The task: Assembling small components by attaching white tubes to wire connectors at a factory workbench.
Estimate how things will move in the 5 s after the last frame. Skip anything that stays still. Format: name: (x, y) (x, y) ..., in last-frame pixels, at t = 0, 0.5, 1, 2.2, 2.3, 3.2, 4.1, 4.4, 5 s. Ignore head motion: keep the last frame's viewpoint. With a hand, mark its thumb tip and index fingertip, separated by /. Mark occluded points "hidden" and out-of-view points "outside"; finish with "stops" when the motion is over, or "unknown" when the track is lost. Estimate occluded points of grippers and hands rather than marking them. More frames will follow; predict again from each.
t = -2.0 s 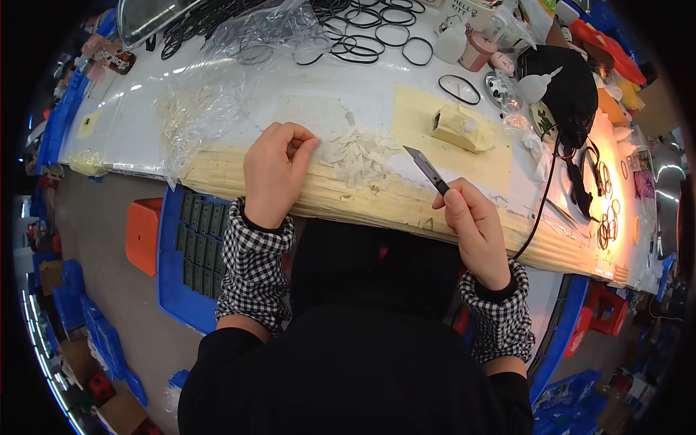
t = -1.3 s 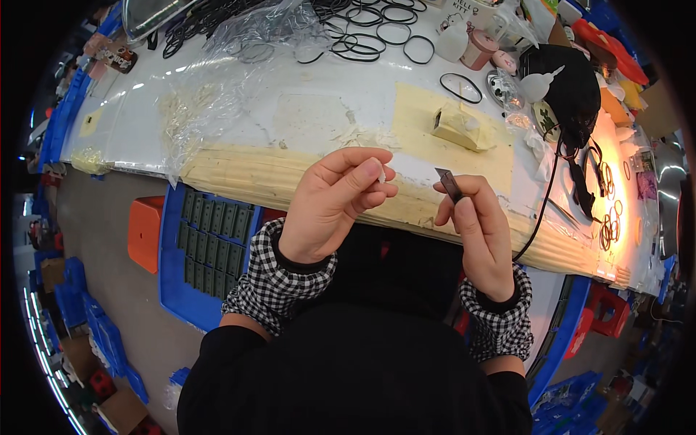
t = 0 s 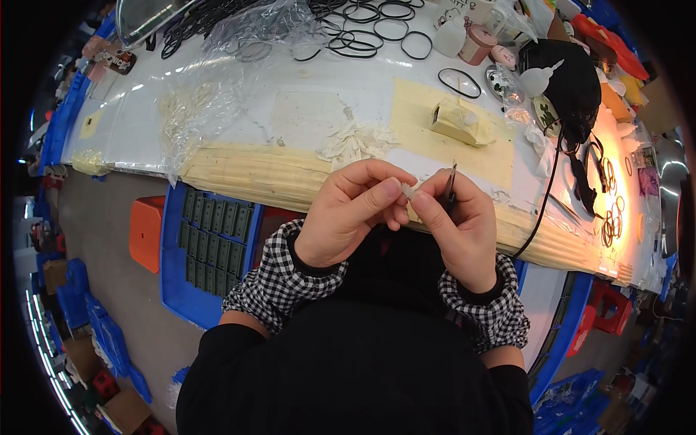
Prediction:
metal utility knife: (450, 189) (446, 183) (443, 185) (480, 171) (510, 184) (472, 204) (447, 196) (439, 195) (439, 208)
small white plastic piece: (409, 190) (406, 186) (396, 178) (376, 158) (369, 155) (437, 198) (407, 200) (402, 193) (404, 203)
left hand: (387, 182)/(409, 180) (385, 182)/(395, 180) (379, 178)/(392, 164) (371, 162)/(376, 144) (363, 161)/(367, 145) (426, 201)/(434, 193) (392, 183)/(405, 190) (389, 174)/(398, 185) (392, 185)/(408, 194)
right hand: (418, 198)/(415, 197) (426, 187)/(415, 185) (459, 191)/(432, 186) (470, 180)/(465, 173) (489, 181)/(495, 179) (442, 203)/(446, 201) (453, 200)/(425, 191) (454, 207)/(426, 192) (435, 210)/(439, 207)

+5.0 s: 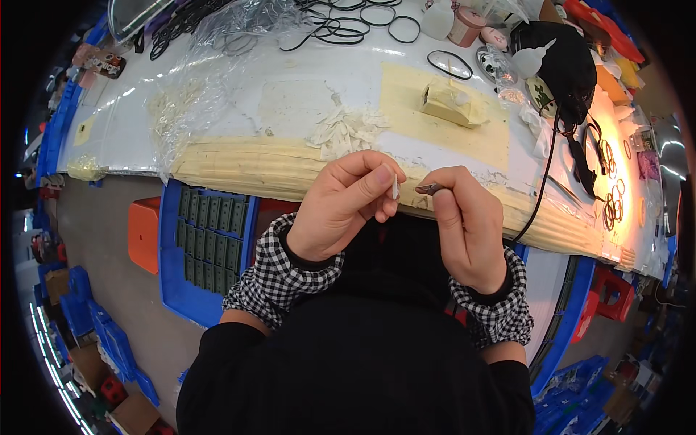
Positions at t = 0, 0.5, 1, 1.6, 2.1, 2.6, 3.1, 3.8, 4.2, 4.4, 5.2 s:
metal utility knife: (432, 189) (419, 193) (416, 194) (422, 185) (386, 165) (416, 151) (407, 157) (403, 175) (398, 181) (397, 182) (395, 187)
small white plastic piece: (395, 186) (396, 193) (394, 193) (378, 180) (298, 156) (320, 161) (321, 162) hidden hidden hidden hidden
small white plastic piece: hidden hidden hidden hidden hidden (392, 149) (375, 150) (369, 175) (375, 184) stops
left hand: (381, 167)/(398, 176) (383, 173)/(398, 179) (383, 173)/(395, 178) (364, 160)/(380, 164) (287, 137)/(307, 135) (343, 147)/(357, 142) (351, 151)/(361, 138) (360, 152)/(373, 167) (365, 161)/(374, 172) (362, 164)/(372, 173) (365, 167)/(371, 173)
right hand: (427, 192)/(431, 188) (385, 210)/(429, 199) (384, 209)/(427, 198) (392, 202)/(429, 194) (381, 169)/(386, 158) (399, 155)/(409, 149) (396, 160)/(400, 153) (374, 196)/(401, 181) (367, 199)/(410, 187) stops

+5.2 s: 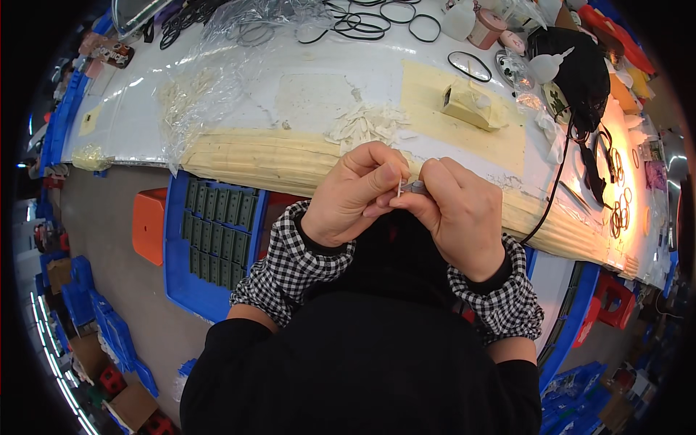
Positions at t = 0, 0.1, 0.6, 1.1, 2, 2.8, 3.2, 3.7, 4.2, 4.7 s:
metal utility knife: (418, 187) (418, 187) (419, 185) (456, 144) (443, 165) (413, 180) stops
small white plastic piece: (399, 188) (399, 188) (398, 190) (360, 151) hidden hidden hidden hidden hidden hidden
small white plastic piece: hidden hidden hidden hidden (398, 161) (392, 183) stops
left hand: (390, 166)/(395, 171) (389, 168)/(394, 173) (389, 168)/(394, 173) (347, 131)/(359, 136) (382, 153)/(400, 151) (382, 156)/(390, 171) (382, 160)/(389, 169) (382, 160)/(386, 171) stops
right hand: (389, 203)/(432, 190) (390, 203)/(433, 191) (390, 203)/(433, 190) (439, 149)/(452, 143) (410, 168)/(414, 169) (385, 197)/(428, 182) stops

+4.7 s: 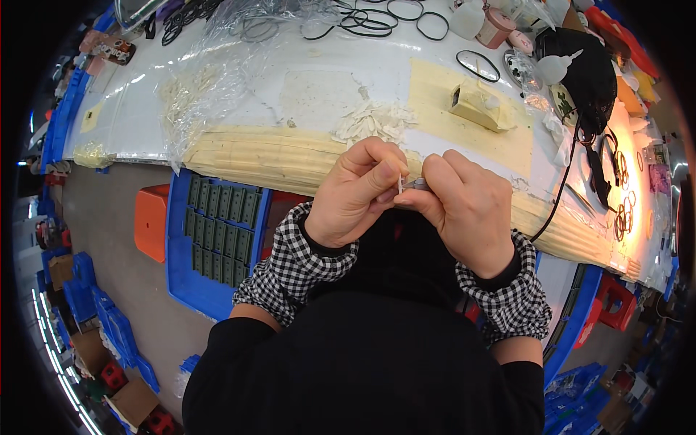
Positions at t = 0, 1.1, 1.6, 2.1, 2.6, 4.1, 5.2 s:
metal utility knife: (420, 184) (403, 144) (455, 154) (451, 159) (456, 159) (429, 172) (428, 176)
small white plastic piece: (400, 185) (340, 140) hidden hidden hidden hidden hidden
small white plastic piece: hidden hidden (421, 137) (419, 141) (418, 144) (410, 170) (408, 176)
left hand: (388, 164)/(391, 171) (321, 124)/(345, 120) (390, 135)/(401, 123) (410, 140)/(410, 138) (403, 135)/(411, 142) (396, 150)/(409, 158) (397, 154)/(407, 162)
right hand: (395, 200)/(436, 182) (405, 151)/(405, 137) (442, 154)/(436, 139) (432, 157)/(431, 143) (424, 160)/(434, 153) (400, 187)/(440, 174) (403, 192)/(444, 180)

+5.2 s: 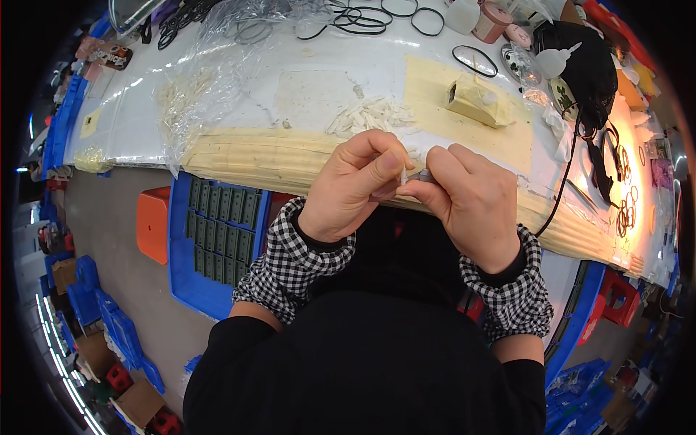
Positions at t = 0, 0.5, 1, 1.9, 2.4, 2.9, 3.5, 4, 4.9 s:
metal utility knife: (424, 175) (424, 173) (425, 173) (440, 193) (438, 218) (437, 222) (443, 157) (472, 174) (433, 170)
small white plastic piece: (403, 175) (402, 175) (402, 175) (402, 172) (408, 168) (407, 172) (353, 144) hidden hidden
small white plastic piece: hidden hidden hidden hidden hidden hidden hidden (421, 157) (411, 169)
left hand: (392, 153)/(402, 161) (390, 152)/(402, 161) (391, 155)/(401, 163) (384, 148)/(395, 164) (387, 152)/(416, 156) (388, 152)/(415, 167) (347, 121)/(366, 112) (406, 153)/(417, 149) (398, 154)/(411, 162)
right hand: (398, 192)/(441, 179) (396, 191)/(440, 175) (396, 192)/(440, 176) (401, 186)/(418, 172) (423, 185)/(430, 166) (410, 188)/(427, 174) (447, 161)/(442, 150) (432, 166)/(441, 152) (401, 187)/(443, 174)

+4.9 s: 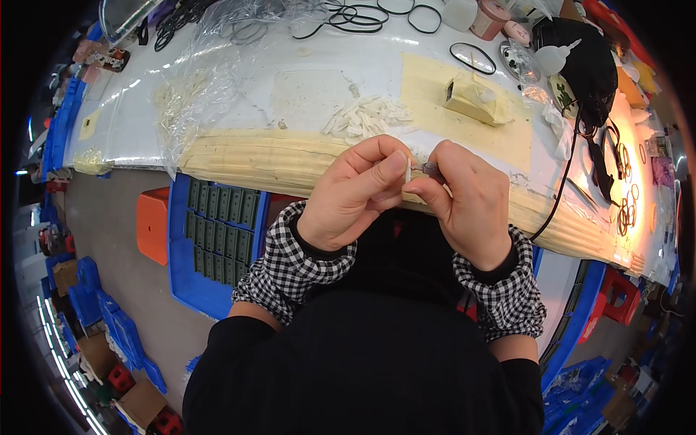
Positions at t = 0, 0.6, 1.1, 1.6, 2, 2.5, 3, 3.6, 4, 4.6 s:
metal utility knife: (431, 170) (427, 170) (425, 174) (425, 175) (455, 181) (468, 173) (476, 174) (425, 239) (428, 244) (437, 163)
small white plastic piece: (408, 170) (406, 171) (406, 172) (406, 166) (406, 162) (412, 158) (412, 159) (403, 169) (404, 173) (350, 149)
right hand: (399, 187)/(441, 174) (398, 187)/(440, 176) (399, 188)/(439, 179) (399, 188)/(438, 179) (412, 175)/(425, 167) (424, 170)/(426, 167) (429, 170)/(434, 163) (433, 198)/(421, 175) (433, 200)/(421, 177) (441, 166)/(434, 152)

